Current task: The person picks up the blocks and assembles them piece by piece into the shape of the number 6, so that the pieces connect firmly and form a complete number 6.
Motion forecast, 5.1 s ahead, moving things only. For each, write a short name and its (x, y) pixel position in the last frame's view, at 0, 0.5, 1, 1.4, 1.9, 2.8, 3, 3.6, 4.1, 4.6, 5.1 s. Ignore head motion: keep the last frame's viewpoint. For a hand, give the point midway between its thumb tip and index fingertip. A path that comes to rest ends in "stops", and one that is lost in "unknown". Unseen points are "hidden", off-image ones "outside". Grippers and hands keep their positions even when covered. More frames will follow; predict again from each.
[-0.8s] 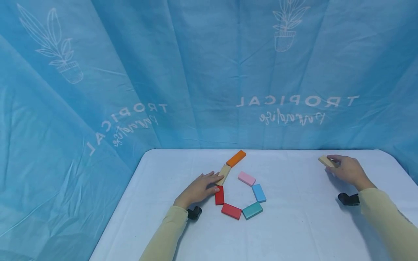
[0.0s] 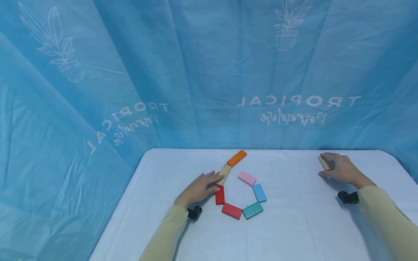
plain wooden block: (325, 163) (325, 163) (323, 164) (316, 162) (305, 162) (283, 167) (279, 169) (259, 175) (248, 178) (239, 179) (233, 181)
right hand: (314, 164) (317, 163) (315, 163) (307, 162) (297, 162) (275, 167) (271, 168) (252, 174) (241, 178) (233, 179) (227, 182)

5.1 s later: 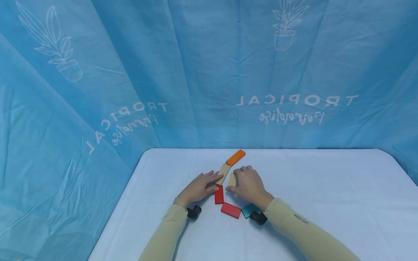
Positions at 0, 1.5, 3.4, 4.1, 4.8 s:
right hand: (226, 181) (224, 183) (240, 176) (242, 177) (235, 175)

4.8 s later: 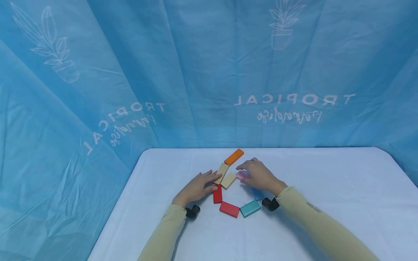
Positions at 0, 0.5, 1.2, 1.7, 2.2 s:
right hand: (233, 175) (223, 179) (224, 181) (223, 181) (235, 174)

